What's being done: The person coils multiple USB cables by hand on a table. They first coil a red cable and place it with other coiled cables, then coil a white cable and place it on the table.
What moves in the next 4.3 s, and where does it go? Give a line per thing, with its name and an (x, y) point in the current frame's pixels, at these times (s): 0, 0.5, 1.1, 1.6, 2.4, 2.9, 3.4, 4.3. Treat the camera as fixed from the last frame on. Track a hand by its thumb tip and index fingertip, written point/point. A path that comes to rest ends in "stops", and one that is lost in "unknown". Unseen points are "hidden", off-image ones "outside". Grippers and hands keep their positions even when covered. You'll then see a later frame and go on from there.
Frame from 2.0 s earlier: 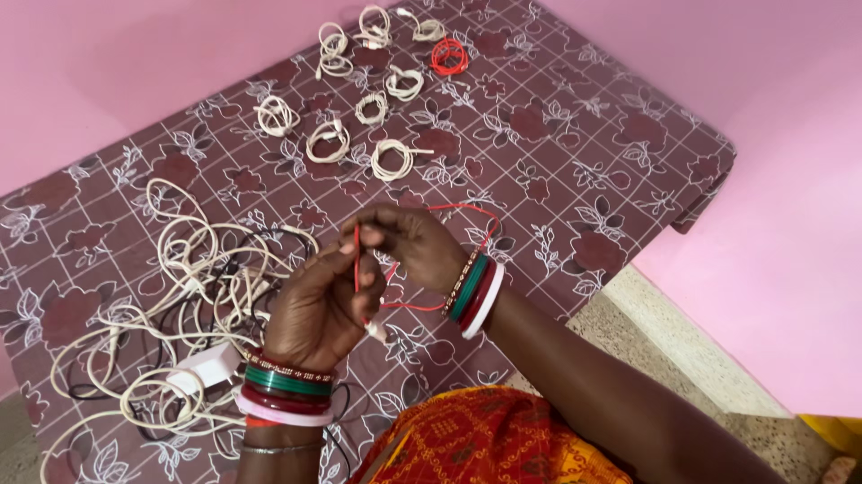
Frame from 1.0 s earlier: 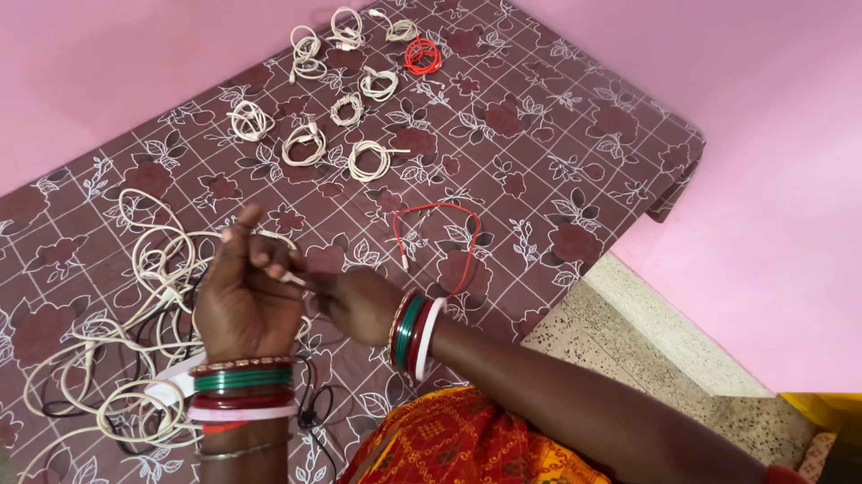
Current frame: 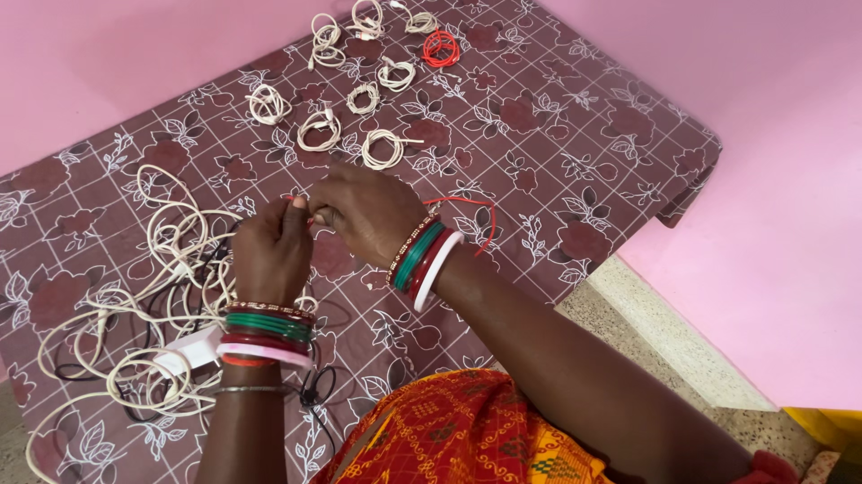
red USB cable: (302, 204) (316, 209) (319, 207) (329, 218) (258, 240) (250, 210) (323, 238) (306, 206)
left hand: (301, 199)/(311, 210) (322, 208)/(333, 233) (299, 212)/(331, 238) (275, 197)/(309, 217) (216, 207)/(242, 204) (264, 201)/(280, 215) (318, 222)/(339, 245) (262, 196)/(317, 219)
right hand: (322, 218)/(320, 210) (340, 208)/(327, 198) (328, 196)/(330, 192) (333, 196)/(318, 208) (319, 286)/(320, 277) (327, 285)/(325, 278) (338, 236)/(331, 228) (330, 209)/(308, 201)

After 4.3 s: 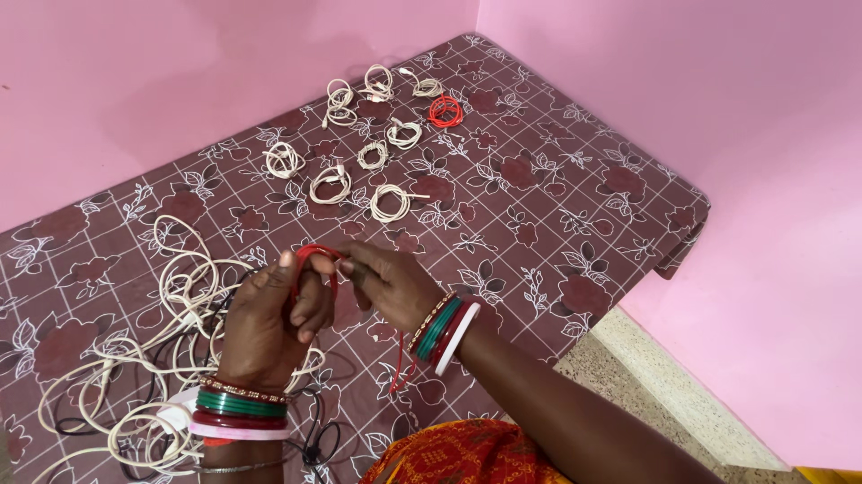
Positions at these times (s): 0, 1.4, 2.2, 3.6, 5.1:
red USB cable: (321, 258) (350, 274) (348, 268) (319, 278) (325, 272)
left hand: (282, 250)/(330, 271) (335, 273)/(357, 307) (319, 269)/(342, 304) (274, 263)/(306, 290) (273, 260)/(306, 273)
right hand: (342, 261)/(321, 253) (361, 264)/(365, 257) (365, 283)/(357, 238) (408, 260)/(410, 245) (355, 296)/(339, 275)

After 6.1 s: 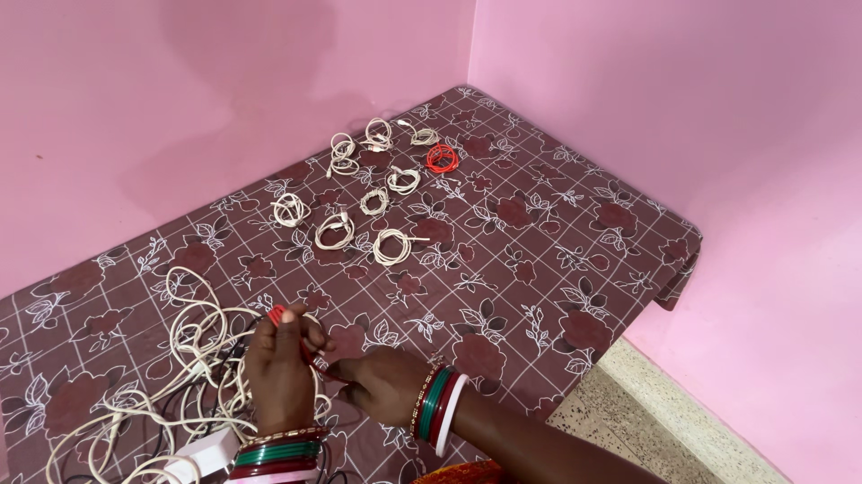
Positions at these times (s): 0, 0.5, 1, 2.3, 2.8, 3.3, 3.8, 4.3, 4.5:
red USB cable: (283, 320) (321, 325) (350, 352) (370, 339) (373, 334) (375, 347) (370, 347) (387, 344) (386, 342)
left hand: (285, 314)/(305, 309) (335, 324)/(334, 346) (341, 318)/(357, 363) (360, 328)/(377, 329) (345, 334)/(367, 327) (342, 338)/(359, 341) (337, 338)/(356, 342) (359, 334)/(375, 339) (354, 334)/(375, 341)
right hand: (347, 397)/(331, 376) (358, 382)/(355, 379) (364, 361)/(360, 352) (366, 313)/(362, 311) (368, 308)/(370, 309) (384, 308)/(375, 305) (407, 296)/(405, 291) (397, 300)/(389, 297) (394, 310)/(386, 307)

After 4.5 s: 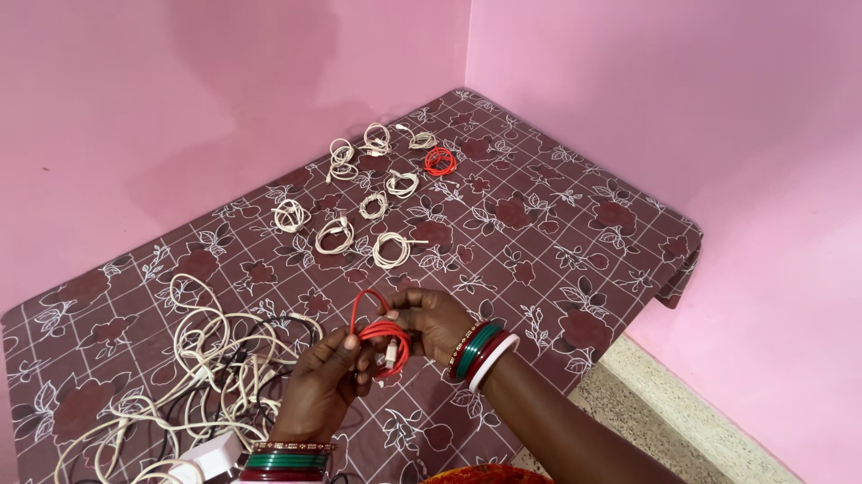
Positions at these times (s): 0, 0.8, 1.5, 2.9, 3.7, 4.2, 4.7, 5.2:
red USB cable: (384, 344) (356, 329) (353, 322) (349, 340) (366, 331) (362, 329) (365, 333) (368, 334)
left hand: (352, 336)/(372, 343) (323, 326)/(342, 333) (316, 323)/(343, 321) (318, 336)/(330, 333) (324, 327)/(350, 324) (322, 326)/(350, 316) (328, 327)/(352, 324) (329, 327)/(353, 326)
right hand: (392, 312)/(384, 310) (381, 304)/(365, 282) (374, 357)/(359, 330) (363, 320)/(357, 325) (392, 302)/(394, 295) (380, 334)/(364, 327) (392, 323)/(386, 314) (384, 331)/(383, 320)

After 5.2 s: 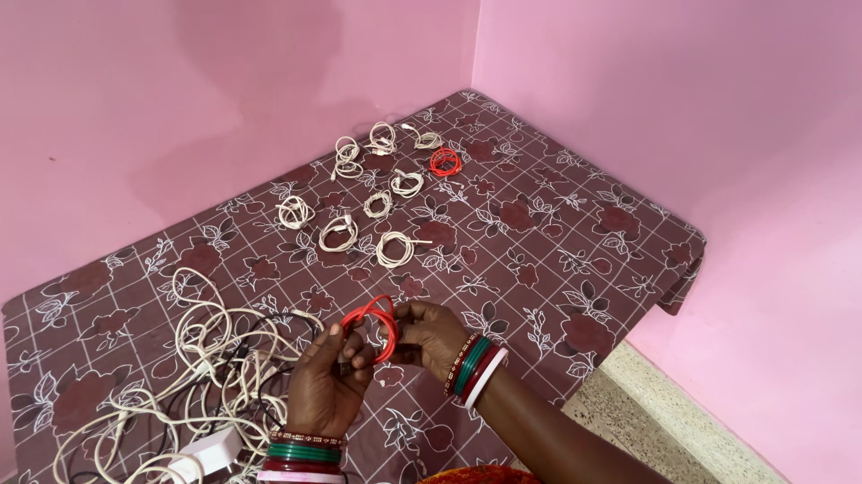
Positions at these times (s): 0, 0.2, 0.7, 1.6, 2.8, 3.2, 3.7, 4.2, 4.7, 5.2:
red USB cable: (370, 331) (370, 331) (372, 331) (353, 327) (365, 325) (375, 346) (372, 340) (370, 340) (369, 350) (358, 353)
left hand: (333, 323)/(356, 322) (334, 324)/(356, 324) (337, 327)/(355, 325) (316, 327)/(337, 322) (328, 330)/(348, 332) (356, 325)/(379, 342) (351, 329)/(371, 335) (347, 330)/(364, 340) (367, 335)/(377, 347) (338, 343)/(353, 345)
right hand: (387, 328)/(386, 318) (390, 323)/(386, 317) (390, 321)/(386, 308) (385, 317)/(368, 322) (382, 325)/(371, 326) (391, 330)/(381, 328) (390, 334)/(388, 305) (389, 334)/(395, 326) (391, 330)/(381, 328) (382, 354)/(363, 350)

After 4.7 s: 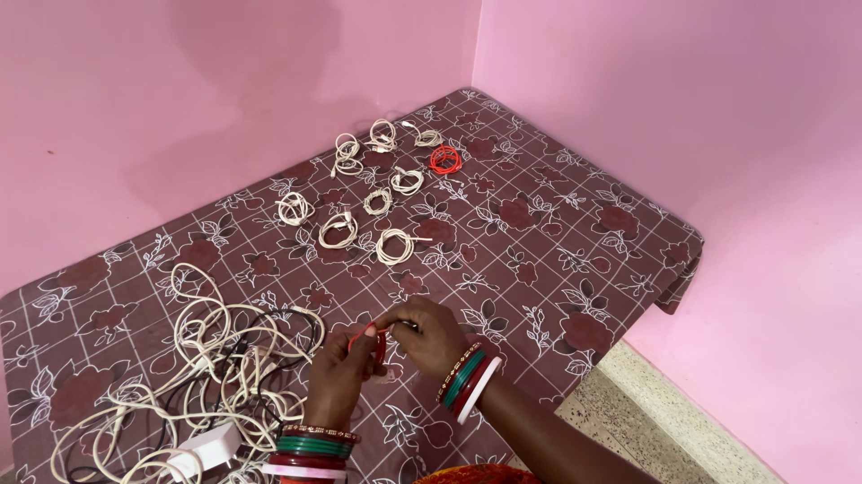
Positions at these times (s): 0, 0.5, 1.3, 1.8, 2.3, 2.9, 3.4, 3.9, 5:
red USB cable: (370, 346) (358, 349) (393, 375) (397, 368) (382, 359) (380, 354) (378, 350) (376, 344) (383, 371)
left hand: (368, 331)/(377, 343) (338, 339)/(353, 341) (367, 348)/(383, 364) (382, 344)/(387, 360) (360, 329)/(375, 344) (353, 325)/(370, 344) (346, 322)/(365, 329) (347, 330)/(362, 327) (359, 331)/(381, 337)
right hand: (393, 326)/(382, 324) (383, 350)/(365, 346) (381, 323)/(380, 312) (386, 323)/(392, 327) (383, 357)/(379, 339) (387, 353)/(376, 315) (374, 344)/(362, 326) (382, 333)/(375, 313) (373, 333)/(373, 326)

